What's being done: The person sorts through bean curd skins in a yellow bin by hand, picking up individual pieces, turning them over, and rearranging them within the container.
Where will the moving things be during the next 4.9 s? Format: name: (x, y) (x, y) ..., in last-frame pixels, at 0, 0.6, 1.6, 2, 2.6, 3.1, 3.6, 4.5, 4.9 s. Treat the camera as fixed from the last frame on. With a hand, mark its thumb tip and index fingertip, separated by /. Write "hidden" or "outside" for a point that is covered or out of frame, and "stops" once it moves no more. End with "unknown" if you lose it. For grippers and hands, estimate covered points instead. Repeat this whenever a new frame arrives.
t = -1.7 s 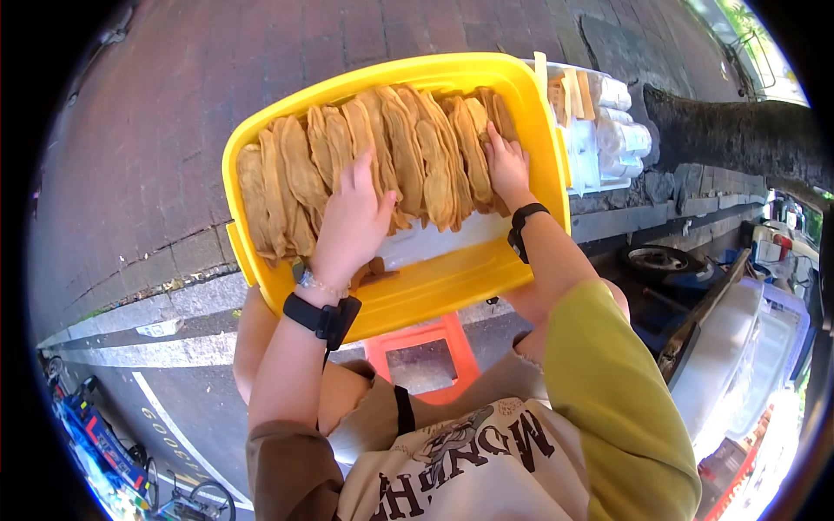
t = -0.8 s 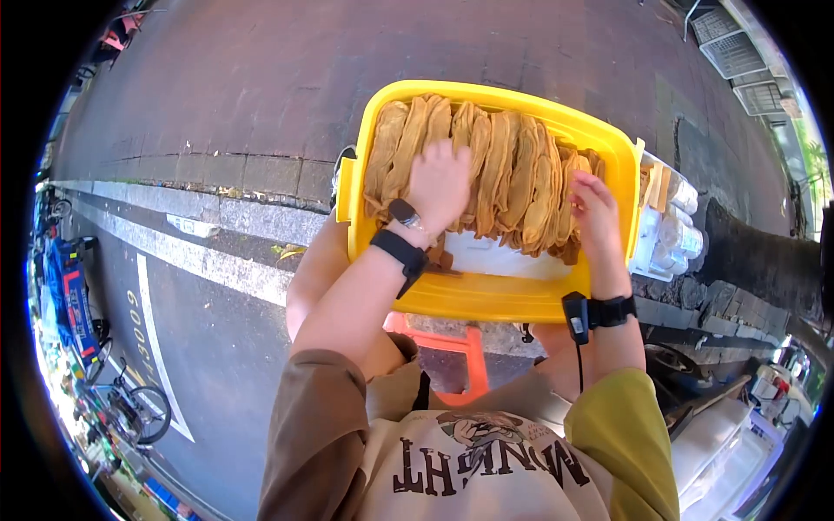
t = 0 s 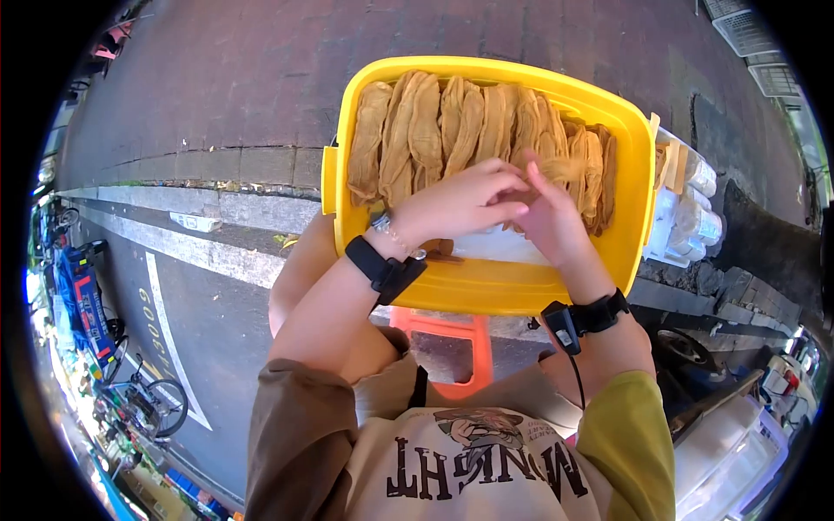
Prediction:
bunch of bean curd skins: (547, 169) (527, 195) (513, 176) (519, 173) (511, 189) (545, 162) (550, 155) (544, 180) (545, 181)
left hand: (517, 209)/(517, 191) (388, 127)/(377, 104) (490, 165)/(494, 156) (504, 157)/(510, 147) (450, 142)/(442, 111) (503, 148)/(491, 81) (534, 194)/(531, 134) (417, 146)/(394, 113) (410, 140)/(401, 122)
right hand: (530, 166)/(509, 161) (524, 178)/(508, 172) (518, 176)/(524, 167) (527, 161)/(534, 155) (525, 166)/(523, 169) (565, 145)/(552, 131) (568, 147)/(569, 137) (560, 153)/(539, 148) (563, 154)/(527, 149)

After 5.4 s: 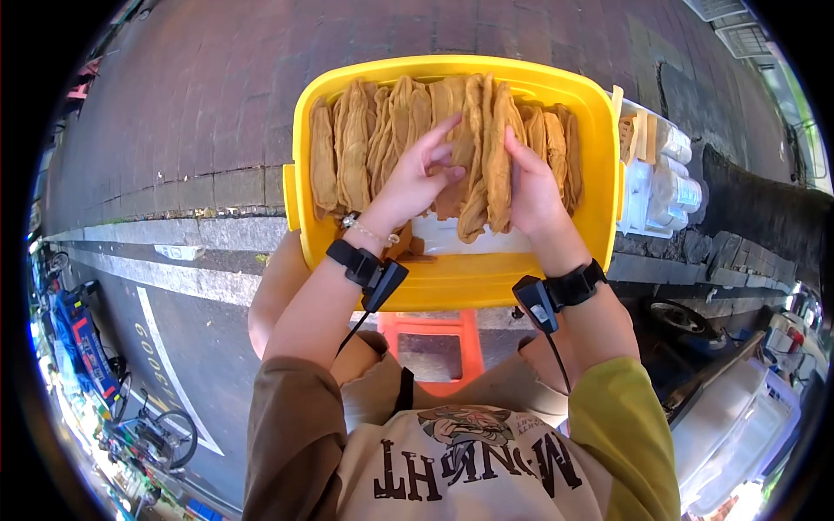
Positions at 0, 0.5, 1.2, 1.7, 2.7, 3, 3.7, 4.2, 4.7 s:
bunch of bean curd skins: (491, 159) (486, 160) (485, 169) (470, 166) (485, 153) (445, 171) (442, 189) (441, 201) (424, 205)
left hand: (460, 173)/(458, 115) (455, 192)/(466, 128) (368, 194)/(341, 191) (380, 171)/(348, 160) (366, 146)/(361, 123) (398, 136)/(404, 131) (456, 166)/(448, 108) (467, 181)/(452, 132) (426, 149)/(414, 108)
right hand: (513, 124)/(481, 119) (503, 129)/(482, 126) (500, 137)/(478, 139) (474, 146)/(462, 147) (458, 181)/(465, 134) (429, 217)/(435, 159) (433, 219)/(428, 184) (420, 237)/(418, 180) (443, 202)/(404, 213)

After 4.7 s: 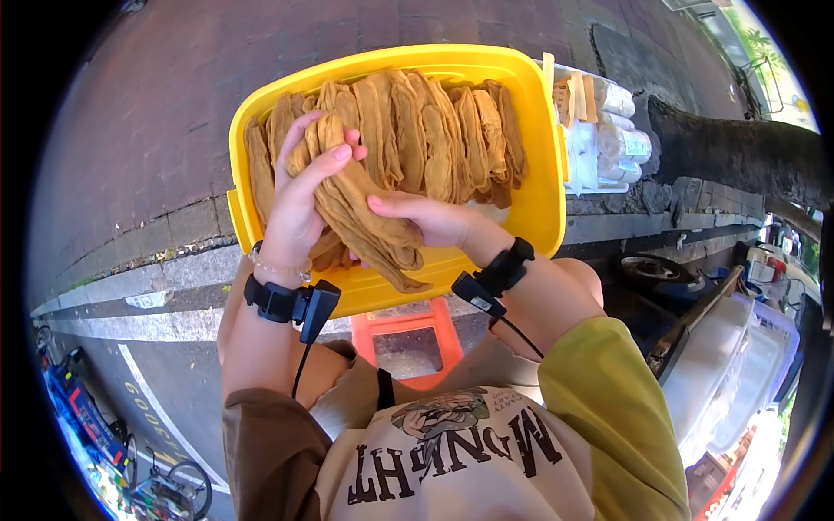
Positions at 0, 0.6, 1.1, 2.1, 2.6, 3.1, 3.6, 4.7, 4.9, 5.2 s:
bunch of bean curd skins: (354, 202) (520, 118) (509, 128) (504, 109) (484, 107) (494, 109) (507, 107) (505, 109) stops
left hand: (343, 146)/(330, 110) (356, 141)/(355, 123) (352, 140)/(350, 120) (372, 167)/(357, 145) (343, 197)/(332, 184) (356, 189)/(346, 170) (355, 190)/(347, 171) (354, 190)/(345, 172) (353, 190)/(345, 172) (349, 183)/(346, 169)
right hand: (371, 195)/(341, 214) (520, 104)/(518, 108) (510, 114)/(517, 113) (518, 126)/(522, 97) (485, 133)/(485, 99) (488, 134)/(483, 118) (510, 124)/(514, 107) (516, 119)/(523, 93) (519, 122)/(516, 97) (498, 130)/(512, 99)

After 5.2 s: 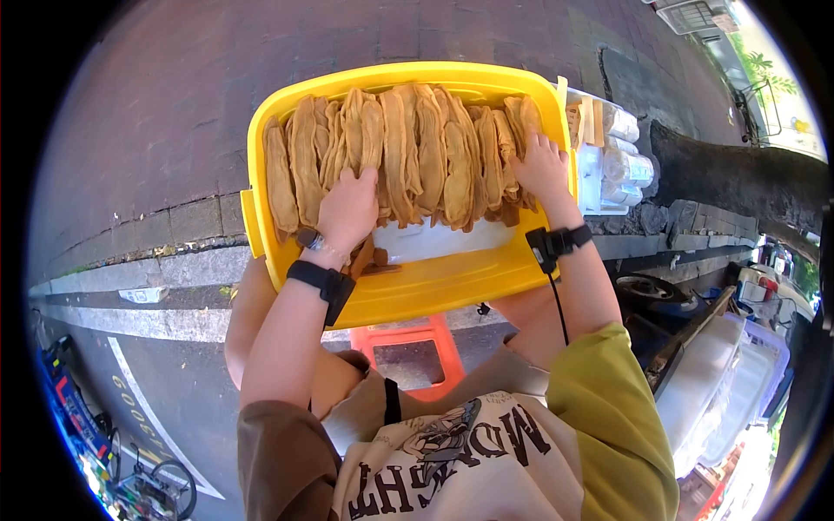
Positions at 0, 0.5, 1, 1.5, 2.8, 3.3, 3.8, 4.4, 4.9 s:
bunch of bean curd skins: hidden hidden (455, 189) (477, 174) (424, 163) (398, 184) (380, 183) (342, 185) (244, 241)
left hand: (372, 193)/(370, 179) (365, 182)/(356, 165) (355, 172)/(339, 146) (320, 198)/(295, 169) (416, 165)/(409, 117) (394, 140)/(394, 128) (376, 125)/(376, 127) (342, 114)/(338, 114) (301, 181)/(283, 176)
right hand: (518, 152)/(532, 123) (454, 200)/(457, 166) (458, 160)/(447, 156) (485, 145)/(473, 136) (443, 148)/(424, 139) (423, 171)/(414, 173) (419, 175)/(417, 169) (396, 203)/(394, 187) (390, 212)/(386, 200)

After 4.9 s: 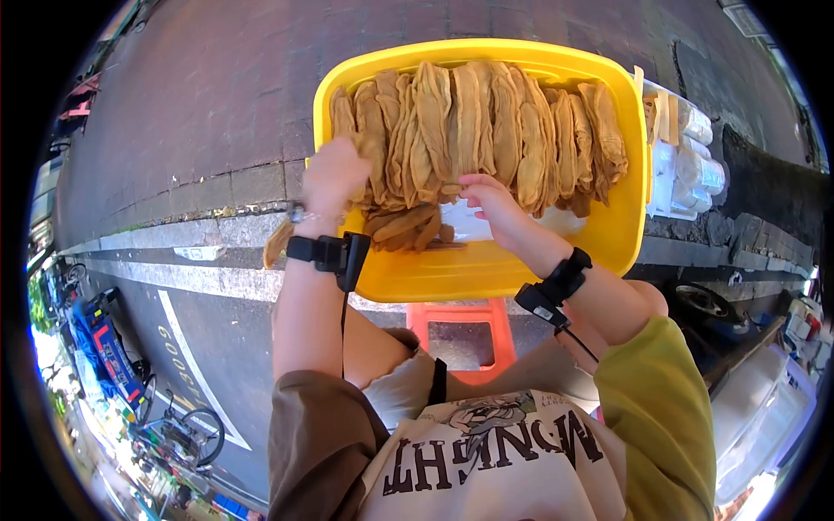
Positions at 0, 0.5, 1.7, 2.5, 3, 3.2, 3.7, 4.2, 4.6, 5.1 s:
bunch of bean curd skins: (306, 208) (294, 221) (456, 165) (439, 155) (442, 190) (486, 183) (504, 183) (506, 154) (494, 148) (487, 141)
left hand: (369, 152)/(350, 146) (350, 173)/(348, 149) (416, 105)/(435, 102) (458, 113)/(449, 108) (432, 110)/(438, 114) (381, 146)/(356, 139) (385, 139)/(376, 121) (411, 133)/(409, 85) (470, 174)/(493, 99) (464, 162)/(478, 88)
right hand: (461, 190)/(457, 178) (468, 187)/(462, 180) (470, 138)/(452, 115) (436, 230)/(427, 171) (438, 183)/(431, 176) (485, 143)/(468, 156) (514, 139)/(490, 152) (504, 134)/(503, 127) (501, 129)/(496, 106) (495, 140)/(487, 113)

